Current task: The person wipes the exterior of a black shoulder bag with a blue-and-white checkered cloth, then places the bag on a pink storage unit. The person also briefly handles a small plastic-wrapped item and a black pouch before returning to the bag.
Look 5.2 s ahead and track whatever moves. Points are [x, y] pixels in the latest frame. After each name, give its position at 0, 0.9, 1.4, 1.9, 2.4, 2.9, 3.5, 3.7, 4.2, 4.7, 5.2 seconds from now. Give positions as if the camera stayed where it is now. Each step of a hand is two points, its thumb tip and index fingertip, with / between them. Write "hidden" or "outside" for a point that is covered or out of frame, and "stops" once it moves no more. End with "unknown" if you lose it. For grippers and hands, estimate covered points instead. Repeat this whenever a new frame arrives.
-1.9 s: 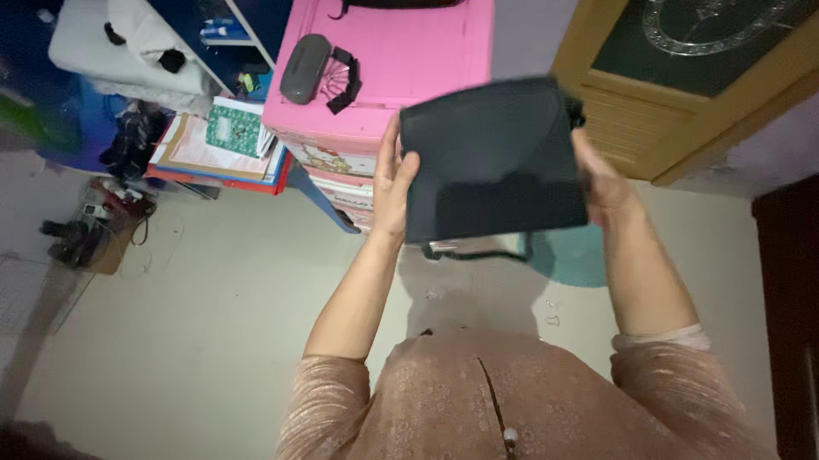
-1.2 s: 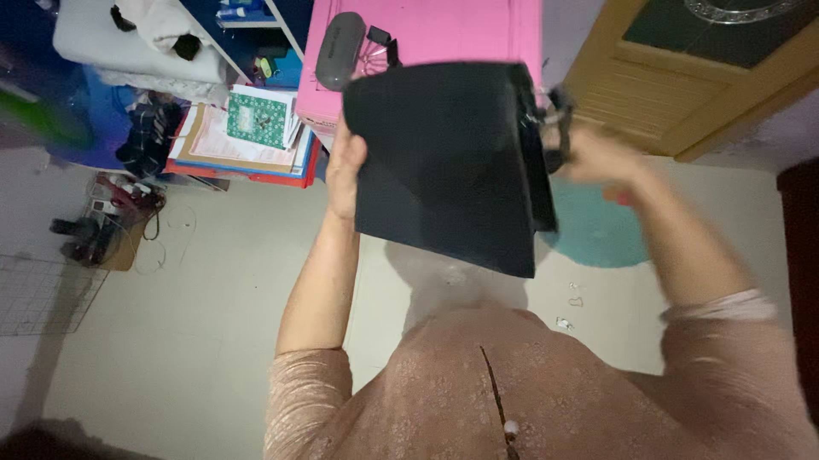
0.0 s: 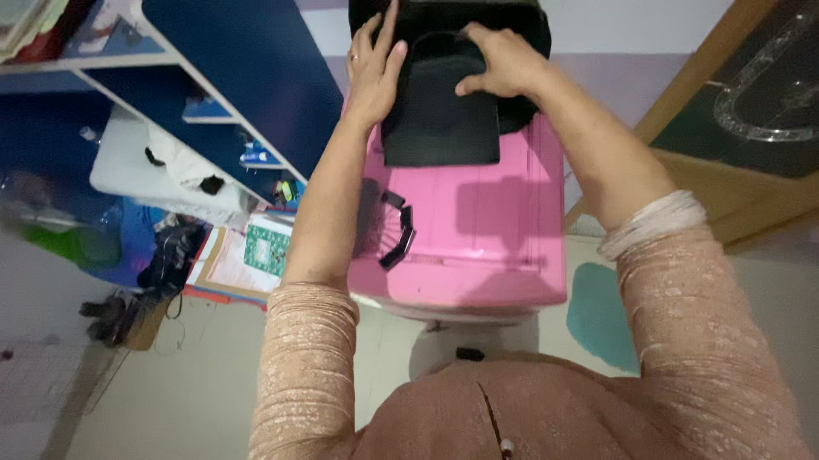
small black shoulder bag: [440, 109] [454, 100] [452, 104] [471, 109] [466, 127] [472, 138] stops
black backpack: [448, 19] [466, 16] [455, 19] [470, 7] [447, 12] [457, 20] [454, 52] [456, 64] [475, 58] [463, 48] [472, 40]
left hand: [406, 52]/[393, 9] [419, 51]/outside [406, 79]/[379, 58] [435, 31]/outside outside [381, 8]/[378, 2] [403, 13]/[405, 30] [394, 13]/[400, 26] [419, 35]/outside [398, 19]/outside [396, 36]/outside
right hand: [462, 92]/[466, 34] [491, 56]/[503, 28] [500, 74]/[515, 41] [479, 113]/[528, 51] [506, 119]/[521, 66] outside [471, 48]/outside [452, 69]/outside [484, 21]/outside outside [539, 83]/[545, 16]

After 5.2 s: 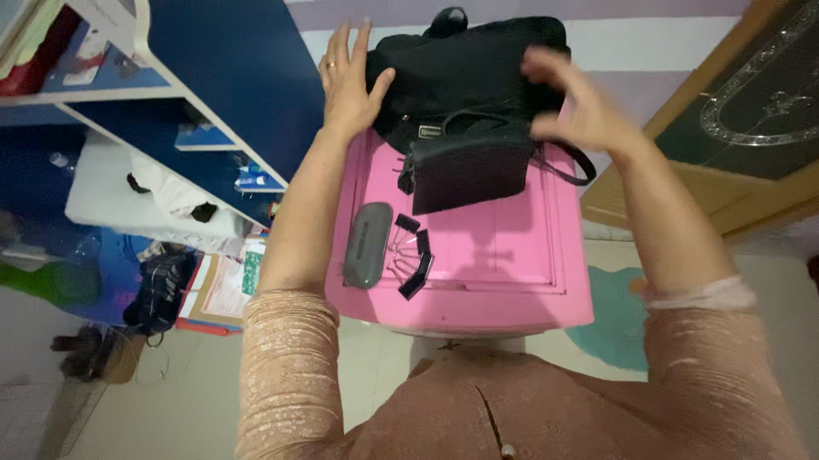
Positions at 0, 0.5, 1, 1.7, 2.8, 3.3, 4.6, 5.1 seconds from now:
small black shoulder bag: [468, 169] [453, 137] [448, 145] [451, 166] [451, 166] [432, 164] [411, 146] [417, 150]
black backpack: [463, 74] [472, 61] [463, 62] [438, 83] [387, 94] [377, 92] [303, 141] [303, 141]
left hand: [391, 73]/[365, 21] [396, 74]/[378, 39] [397, 72]/[383, 34] [374, 80]/[372, 38] [351, 101]/[317, 85] [349, 92]/[328, 52] [392, 168]/[386, 111] [387, 165]/[391, 113]
right hand: [530, 116]/[533, 54] [474, 130]/[497, 103] [469, 144]/[485, 91] [463, 71]/[479, 43] [408, 63]/[402, 13] [466, 156]/[441, 125] [500, 146]/[495, 102] [475, 158]/[483, 131]

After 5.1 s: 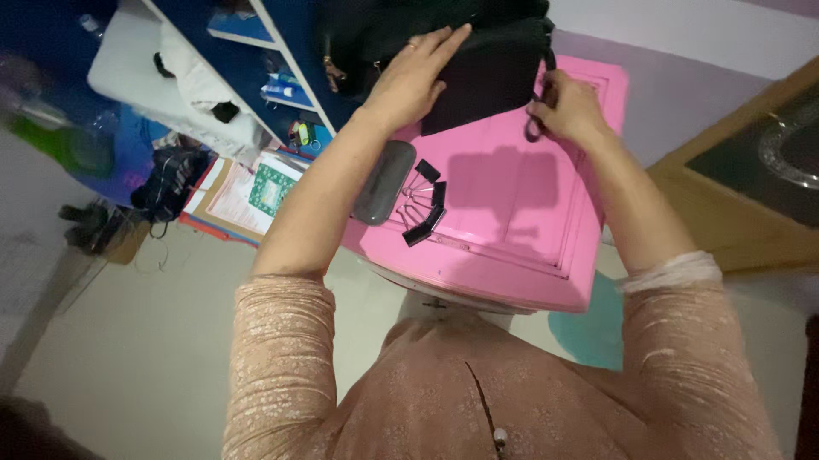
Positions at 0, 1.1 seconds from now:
small black shoulder bag: [480, 77] [424, 198]
left hand: [440, 87]/[465, 26] [348, 247]/[330, 208]
right hand: [530, 108]/[546, 82] [560, 180]/[558, 167]

